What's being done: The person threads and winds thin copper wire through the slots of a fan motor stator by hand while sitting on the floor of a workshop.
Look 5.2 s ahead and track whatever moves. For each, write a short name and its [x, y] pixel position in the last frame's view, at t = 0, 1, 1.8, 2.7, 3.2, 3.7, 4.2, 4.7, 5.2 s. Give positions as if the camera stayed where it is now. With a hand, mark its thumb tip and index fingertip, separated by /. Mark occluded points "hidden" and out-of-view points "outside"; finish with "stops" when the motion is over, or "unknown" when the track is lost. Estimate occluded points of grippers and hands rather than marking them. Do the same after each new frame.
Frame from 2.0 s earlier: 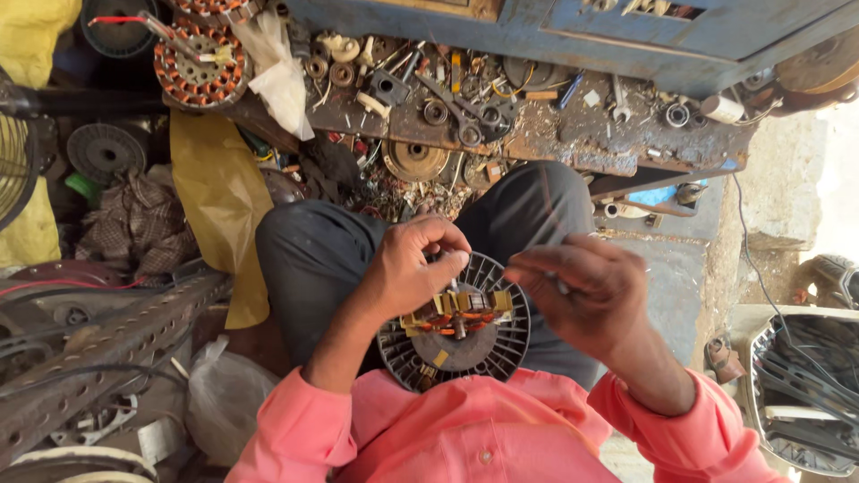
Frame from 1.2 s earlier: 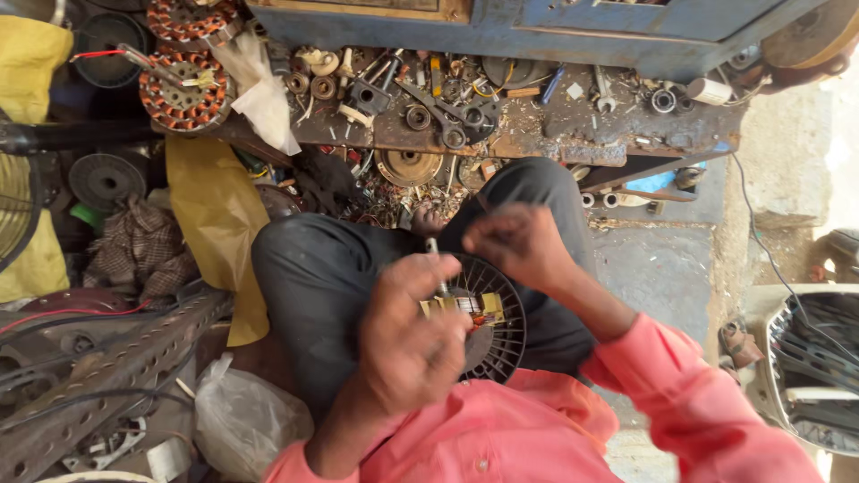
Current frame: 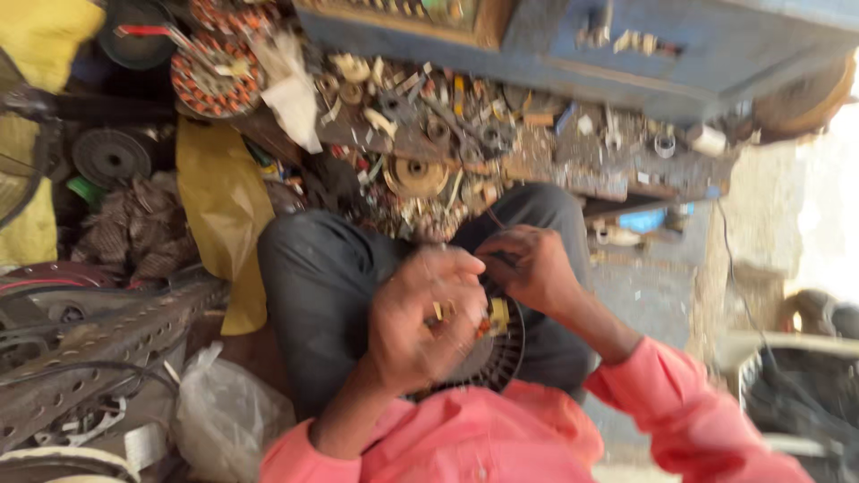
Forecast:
fan motor stator with shaft: [470, 317] [467, 310] [469, 328] [482, 319] [490, 336] [488, 342] [491, 348] [508, 349] [483, 351]
thin copper wire: [491, 225] [515, 314] [486, 258] [525, 276] [509, 308] [502, 334] [511, 348] [516, 336] [492, 300]
left hand: [478, 299]/[473, 294] [471, 344]/[474, 332] [489, 294]/[485, 280] [479, 327]/[486, 311] [492, 365]/[478, 336] [486, 360]/[484, 338] [478, 358]/[478, 346] [497, 365]/[496, 349] [480, 319]/[483, 312]
right hand: [488, 260]/[486, 247] [538, 323]/[544, 316] [492, 256]/[492, 252] [513, 378]/[509, 372] [521, 325]/[533, 297] [503, 352]/[511, 333] [515, 359]/[519, 342] [520, 354]/[508, 339] [524, 417]/[528, 411]

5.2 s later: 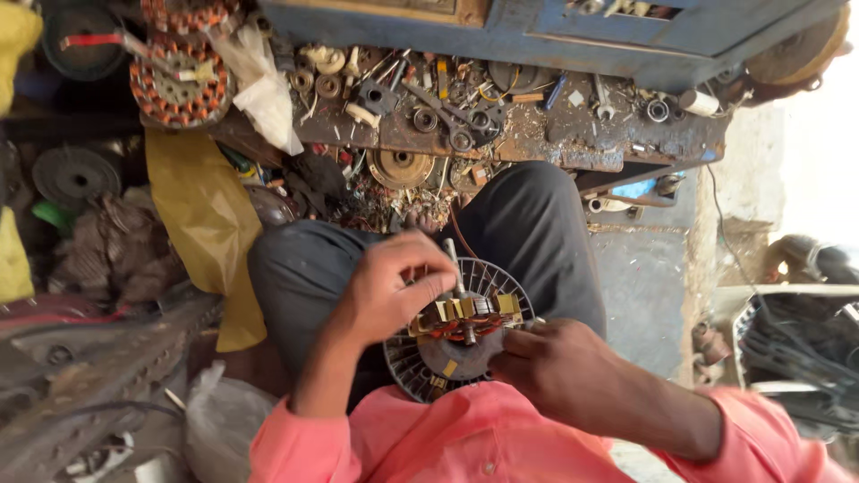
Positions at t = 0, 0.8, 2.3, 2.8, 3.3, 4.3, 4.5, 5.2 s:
thin copper wire: [470, 262] [492, 259] [460, 251] [467, 254] [476, 217] [464, 245] [504, 257] [471, 218]
left hand: [459, 281]/[461, 274] [471, 319]/[467, 305] [445, 262]/[446, 255] [459, 264]/[452, 256] [485, 254]/[466, 240] [453, 263]/[454, 257] [470, 325]/[461, 314] [468, 254]/[460, 249]
right hand: [511, 373]/[514, 367] [512, 260]/[503, 254] [490, 350]/[490, 345] [492, 258]/[491, 243] [490, 239]/[485, 228] [506, 354]/[505, 349] [513, 260]/[512, 252] [481, 234]/[480, 223]

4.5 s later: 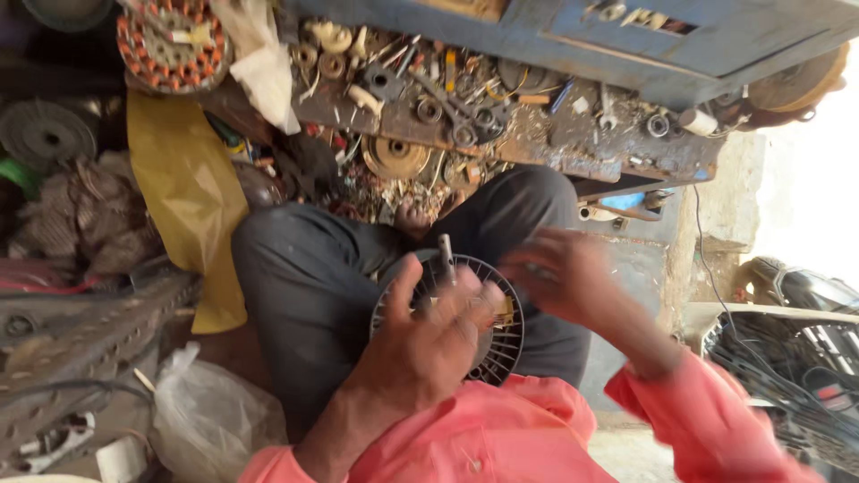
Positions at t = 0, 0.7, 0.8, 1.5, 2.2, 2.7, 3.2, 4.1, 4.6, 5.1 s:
fan motor stator with shaft: [472, 313] [462, 312] [454, 306] [456, 306] [469, 297] [460, 316] [448, 312] [483, 300] [479, 306] [478, 319]
thin copper wire: [505, 268] [479, 229] [477, 241] [470, 324] [514, 315] [480, 353] [467, 249] [509, 219] [504, 275] [533, 328]
left hand: [478, 338]/[471, 326] [477, 265]/[469, 260] [481, 259]/[465, 257] [454, 266]/[451, 261] [478, 326]/[474, 309] [455, 287]/[460, 279] [464, 272]/[458, 265] [485, 319]/[486, 288] [475, 334]/[471, 322] [479, 342]/[486, 315]
right hand: [514, 272]/[513, 264] [486, 244]/[485, 234] [489, 250]/[489, 245] [494, 367]/[500, 359] [533, 340]/[522, 328] [509, 391]/[498, 377] [485, 335]/[483, 334] [489, 257]/[491, 250] [506, 282]/[508, 276] [555, 333]/[557, 330]

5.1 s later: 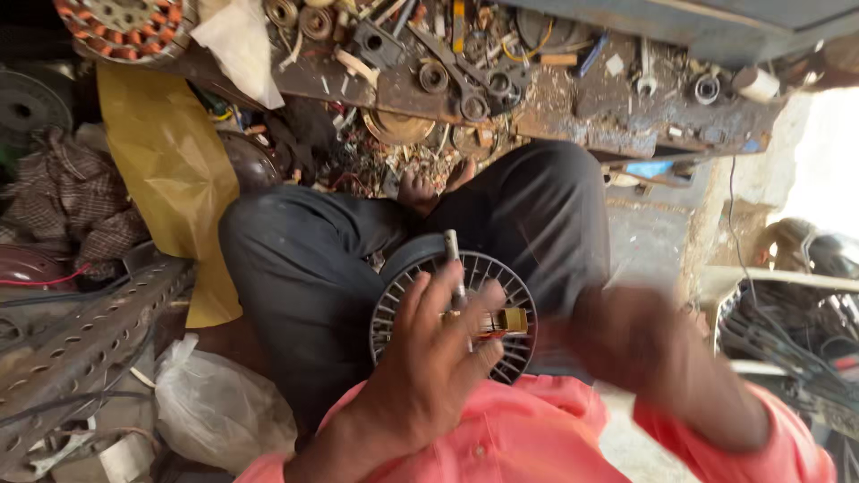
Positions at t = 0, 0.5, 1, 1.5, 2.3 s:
fan motor stator with shaft: [478, 322] [463, 317] [443, 308] [459, 307] [469, 307]
thin copper wire: [540, 319] [489, 353] [462, 321] [481, 240] [528, 295]
left hand: [479, 349]/[487, 318] [460, 297]/[461, 281] [454, 255]/[445, 251] [478, 255]/[472, 253] [473, 338]/[467, 318]
right hand: [563, 326]/[567, 322] [527, 389]/[514, 379] [500, 334]/[484, 330] [512, 238]/[508, 225] [547, 302]/[530, 294]

